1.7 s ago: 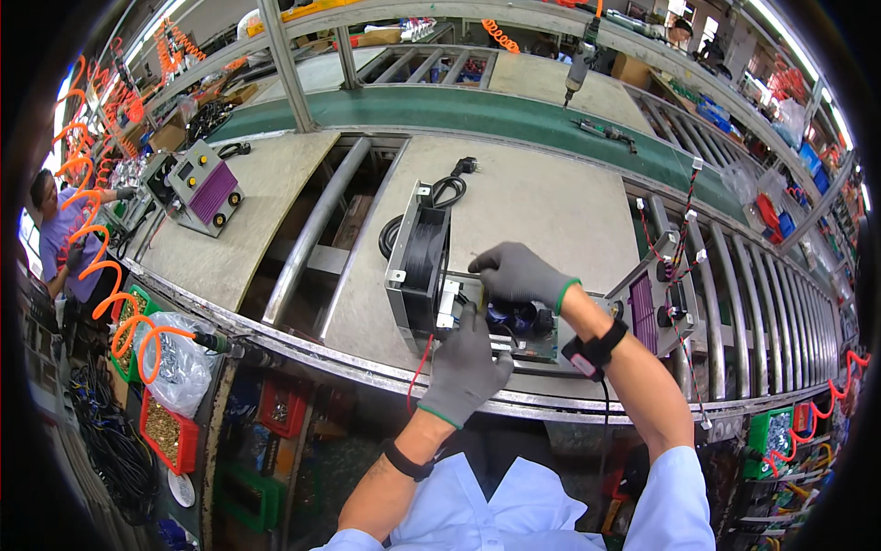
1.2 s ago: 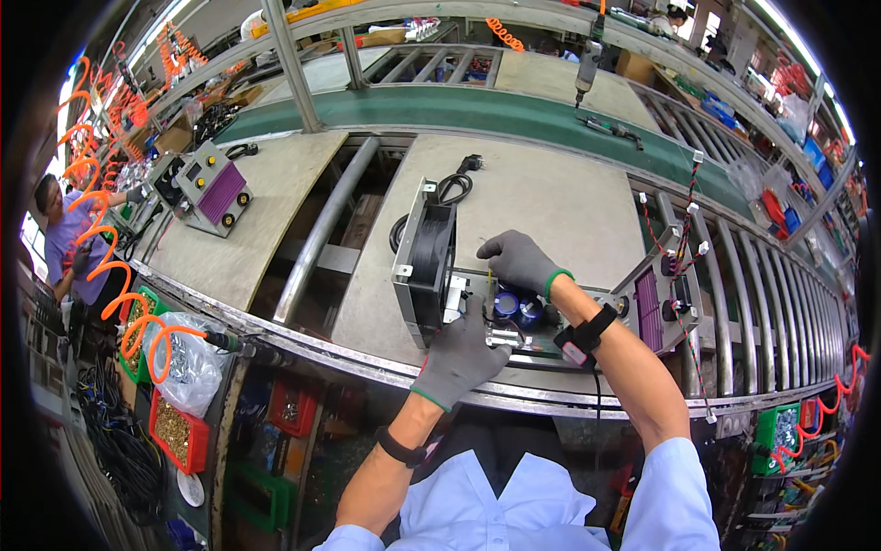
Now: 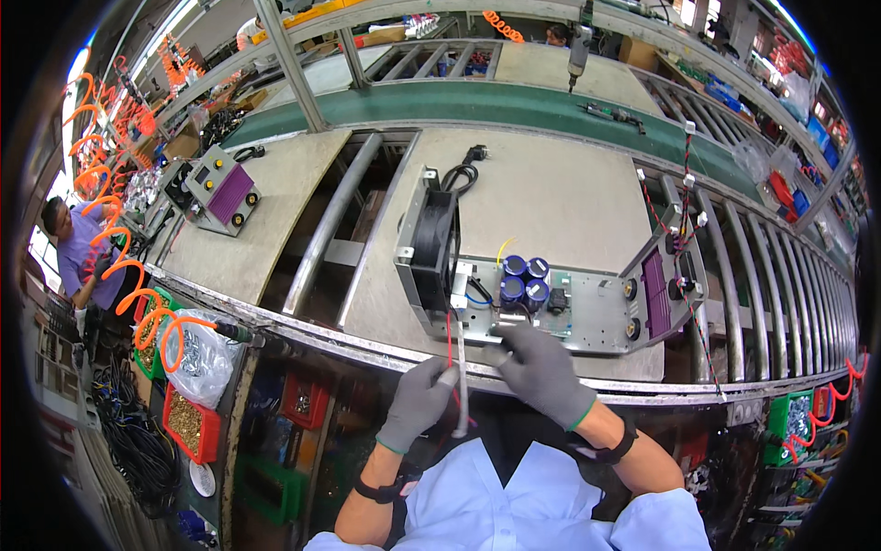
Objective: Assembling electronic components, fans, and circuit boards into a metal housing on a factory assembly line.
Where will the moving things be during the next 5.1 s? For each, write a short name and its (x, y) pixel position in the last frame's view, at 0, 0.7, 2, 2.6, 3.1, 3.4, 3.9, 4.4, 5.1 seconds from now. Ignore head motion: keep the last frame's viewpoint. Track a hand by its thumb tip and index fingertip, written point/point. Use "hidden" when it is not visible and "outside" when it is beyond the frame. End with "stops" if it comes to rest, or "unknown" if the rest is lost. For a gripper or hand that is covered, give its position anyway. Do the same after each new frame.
red wire: (450, 358) (470, 361) hidden (462, 357) (513, 345) (521, 307) stops
white sleeved wire: (463, 372) (497, 372) (535, 284) (522, 274) stops
left hand: (452, 369)/(453, 366) (482, 363)/(476, 362) (514, 321)/(511, 275) (462, 377)/(457, 371) (503, 333)/(508, 342) (514, 329)/(511, 323) (511, 334)/(510, 325) stops
right hand: (490, 356)/(497, 333) (528, 440)/(532, 435) (559, 327)/(560, 323) (545, 336)/(549, 321) (544, 400)/(546, 396) (581, 318)/(582, 314) (585, 309)/(586, 305) (582, 308)/(585, 305) (578, 311)/(584, 312)

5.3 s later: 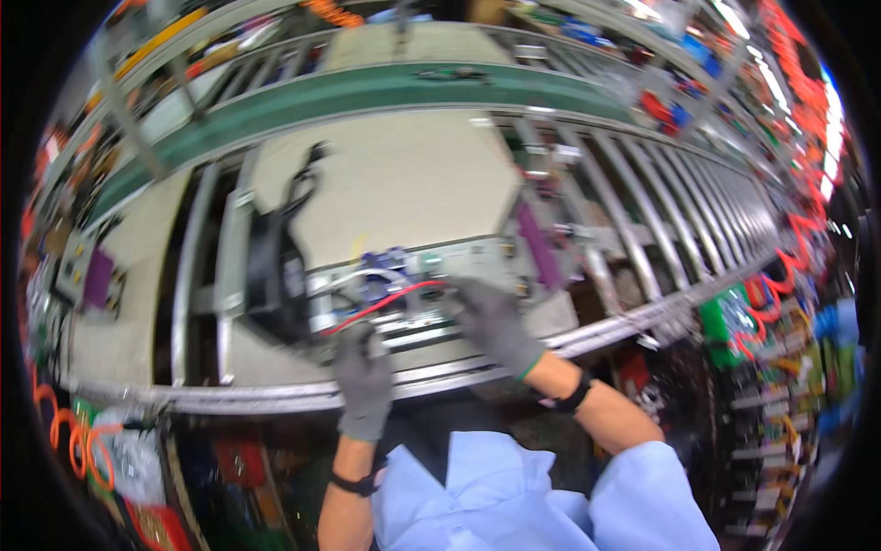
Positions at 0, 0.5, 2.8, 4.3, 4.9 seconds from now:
black sleeved cable with white connectors: hidden hidden (639, 424) (445, 148) (499, 182)
red wire: (385, 300) (352, 308) stops
left hand: (375, 337)/(372, 328) (330, 338)/(322, 320) (323, 344)/(313, 323) (356, 356)/(350, 339) unknown
right hand: (446, 305)/(452, 299) (609, 412)/(609, 409) (644, 435)/(643, 430) (394, 256)/(404, 248) (400, 284)/(417, 272)

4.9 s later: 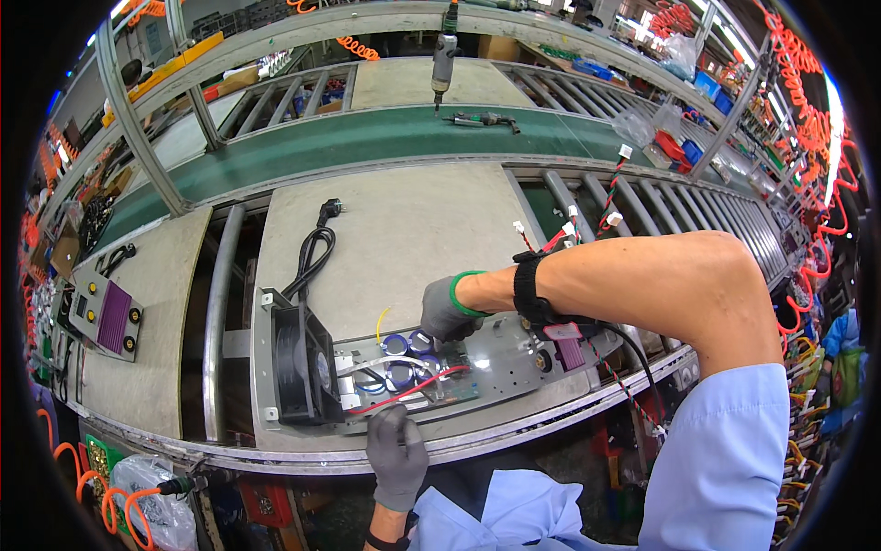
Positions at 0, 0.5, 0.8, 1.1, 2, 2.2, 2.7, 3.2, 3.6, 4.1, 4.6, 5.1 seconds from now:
black sleeved cable with white connectors: (542, 249) (547, 252) (548, 252) (549, 249) (550, 250) (549, 252) (545, 246) (494, 312) stops
right hand: (444, 348)/(461, 336) (440, 349)/(456, 343) (436, 350)/(454, 346) (435, 346)/(450, 348) (442, 347)/(454, 350) (438, 346)/(454, 348) (431, 339)/(451, 326) (580, 509)/(575, 485) (722, 467)/(723, 463) (767, 530)/(761, 546) unknown

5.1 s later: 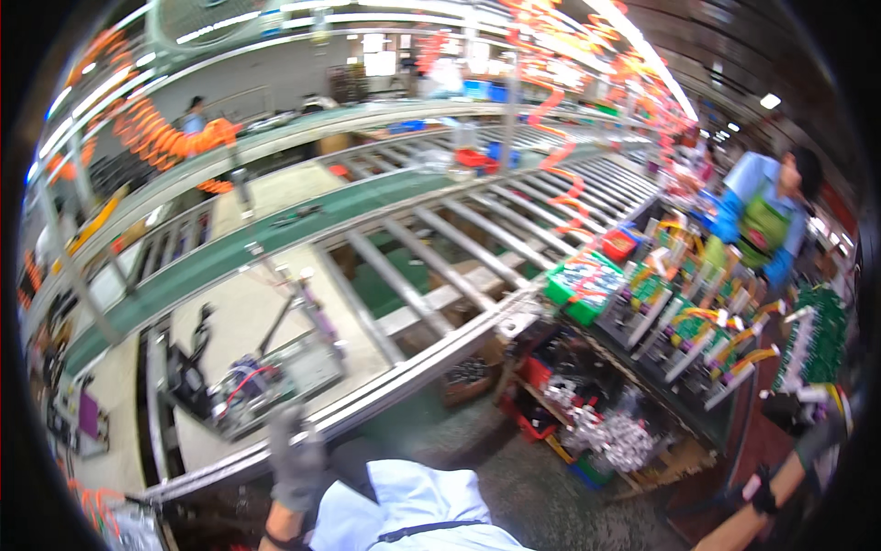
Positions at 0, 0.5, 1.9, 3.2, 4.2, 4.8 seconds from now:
green circuit board assembly with heatsinks: (812, 351) (372, 415) (240, 360) (227, 445) (191, 373) (226, 339)
bunch of twisted red-black wires: (279, 275) (279, 275) (279, 275) (279, 275) (301, 269) (311, 275)
left hand: (308, 430)/(303, 411) (379, 454)/(372, 423) (167, 504)/(169, 451) (166, 479)/(175, 442) (147, 418)/(161, 382) (178, 366)/(204, 350)
right hand: (812, 349)/(788, 362) (530, 368)/(511, 409) (318, 387)/(305, 387) (271, 452)/(248, 418) (297, 247)/(292, 267) (326, 240)/(320, 267)

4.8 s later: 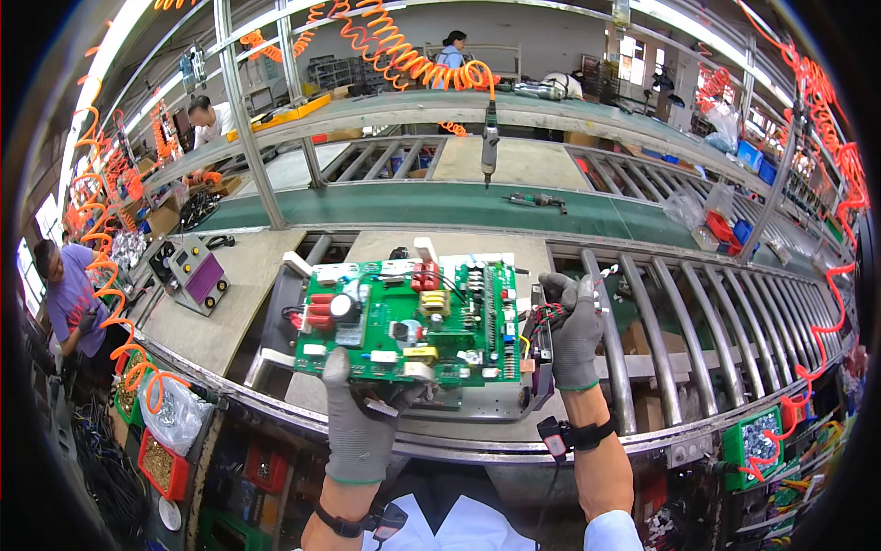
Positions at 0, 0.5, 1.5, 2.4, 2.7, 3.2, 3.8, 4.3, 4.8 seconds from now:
green circuit board assembly with heatsinks: (406, 320) (448, 328) (450, 339) (444, 349) (453, 345) (491, 338) (491, 347) (424, 335) (424, 335)
bunch of twisted red-black wires: (548, 311) (565, 311) (564, 311) (519, 277) stops
left hand: (330, 352)/(375, 335) (399, 350)/(400, 337) (413, 353)/(415, 362) (428, 406)/(421, 391) (412, 409)/(406, 412) (438, 409)/(432, 405) (434, 411)/(424, 415) (361, 400)/(361, 394) (345, 383)/(346, 377)
right hand: (582, 276)/(560, 302) (596, 280)/(569, 301) (599, 280)/(567, 290) (416, 380)/(416, 291) (432, 370)/(423, 293) (466, 357)/(457, 289) (439, 372)/(440, 298) (519, 425)/(534, 422) (539, 411)/(551, 413)

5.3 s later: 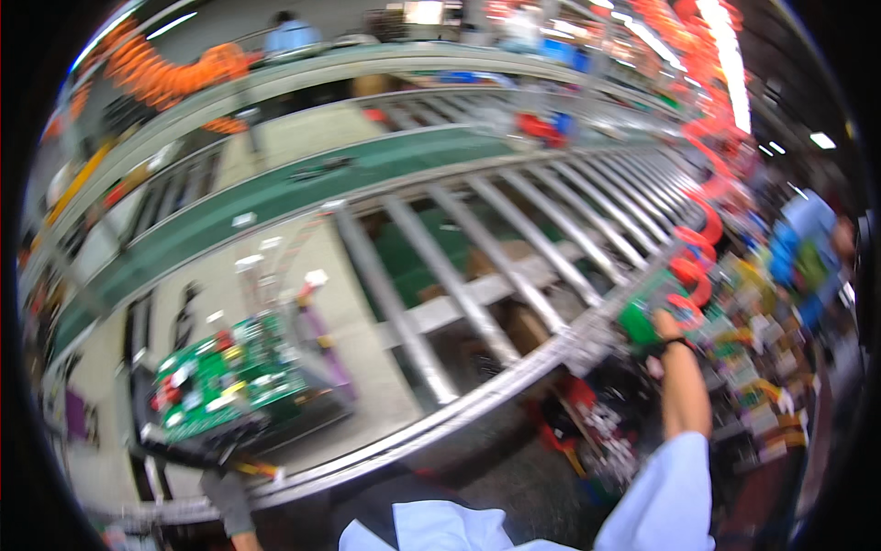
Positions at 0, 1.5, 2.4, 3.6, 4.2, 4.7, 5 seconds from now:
pneumatic angle wrench with orange hose: hidden (162, 534) outside (294, 518) (267, 506) (248, 493) (251, 490)
left hand: (227, 468)/(224, 462) (165, 528)/(163, 526) outside/(284, 549) (347, 523)/(350, 506) (343, 494)/(344, 485) (349, 466)/(351, 461) (351, 461)/(352, 456)
right hand: (643, 291)/(646, 294) (586, 299)/(584, 290) (398, 408)/(383, 393) (375, 432)/(376, 432) (355, 372)/(382, 324) (359, 363)/(374, 345) (362, 363)/(376, 345)

